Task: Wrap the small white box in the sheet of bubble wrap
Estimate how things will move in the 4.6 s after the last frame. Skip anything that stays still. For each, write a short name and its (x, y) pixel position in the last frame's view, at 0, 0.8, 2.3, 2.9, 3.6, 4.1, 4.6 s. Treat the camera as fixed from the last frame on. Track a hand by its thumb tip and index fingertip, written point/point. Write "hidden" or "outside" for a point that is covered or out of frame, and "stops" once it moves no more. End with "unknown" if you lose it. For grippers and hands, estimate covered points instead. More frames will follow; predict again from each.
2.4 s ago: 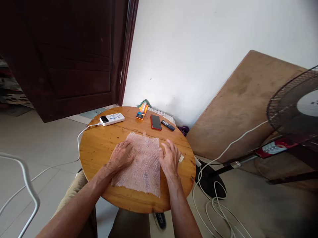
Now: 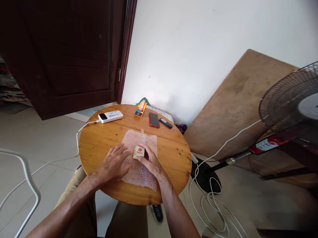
sheet of bubble wrap: (139, 160) (142, 150) (144, 152) (143, 153) (142, 151) (140, 150) (139, 149)
left hand: (127, 164)/(133, 154) (131, 155)/(134, 155) (136, 150)/(134, 150) (133, 151)/(136, 149) (134, 151)/(136, 151) (127, 146)/(127, 147) (123, 147)/(120, 147)
right hand: (139, 158)/(138, 145) (157, 147)/(148, 142) (144, 153)/(142, 148) (145, 153)/(144, 149) (146, 153)/(141, 151) (143, 154)/(138, 155) (144, 157)/(135, 155)

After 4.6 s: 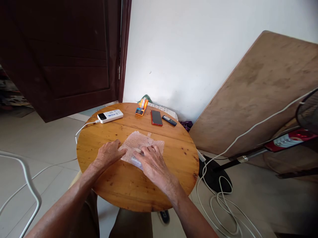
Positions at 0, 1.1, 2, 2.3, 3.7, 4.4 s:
sheet of bubble wrap: (141, 149) (143, 146) (147, 148) (148, 148) (149, 154) (146, 153)
left hand: (123, 148)/(120, 148) (129, 151)/(126, 152) (134, 158)/(139, 155) (133, 157)/(138, 160) (135, 162)/(142, 163) (136, 166)/(144, 161)
right hand: (145, 158)/(135, 156) (144, 158)/(137, 158) (143, 158)/(138, 148) (143, 158)/(139, 146) (157, 165)/(159, 167) (158, 164)/(159, 161)

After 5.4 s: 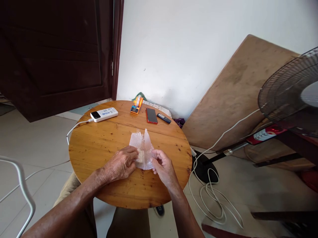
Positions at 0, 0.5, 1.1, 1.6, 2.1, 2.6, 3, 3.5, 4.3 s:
sheet of bubble wrap: (142, 151) (137, 146) (136, 148) (138, 144) (138, 150) stops
left hand: (132, 161)/(137, 164) (132, 161)/(138, 163) (131, 161)/(137, 159) (137, 154)/(137, 155) (135, 157)/(135, 152) (137, 158)/(143, 150) stops
right hand: (151, 158)/(150, 154) (140, 153)/(139, 145) (143, 156)/(137, 147) (142, 163)/(138, 146) (143, 144)/(140, 143) (140, 145)/(136, 147) (147, 137)/(145, 135) (137, 128)/(137, 129) (136, 134)/(136, 134)

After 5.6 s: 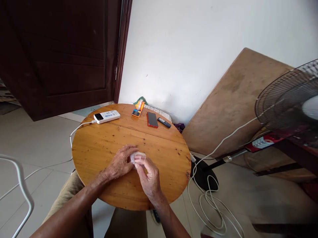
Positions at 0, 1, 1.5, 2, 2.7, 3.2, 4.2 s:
small white box: (138, 159) (136, 158) (134, 161) (133, 163) stops
sheet of bubble wrap: (138, 159) (136, 157) (134, 160) (134, 161) stops
left hand: (134, 160)/(139, 151) (134, 160)/(135, 149) (133, 153)/(133, 153) (134, 159)/(133, 145) (134, 161)/(136, 145) (134, 158)/(134, 143) (132, 153)/(134, 149)
right hand: (138, 163)/(133, 163) (137, 156)/(137, 147) (134, 162)/(138, 144) (135, 158)/(137, 145) (138, 148)/(138, 146) (138, 149)/(137, 149) (138, 157)/(131, 157)

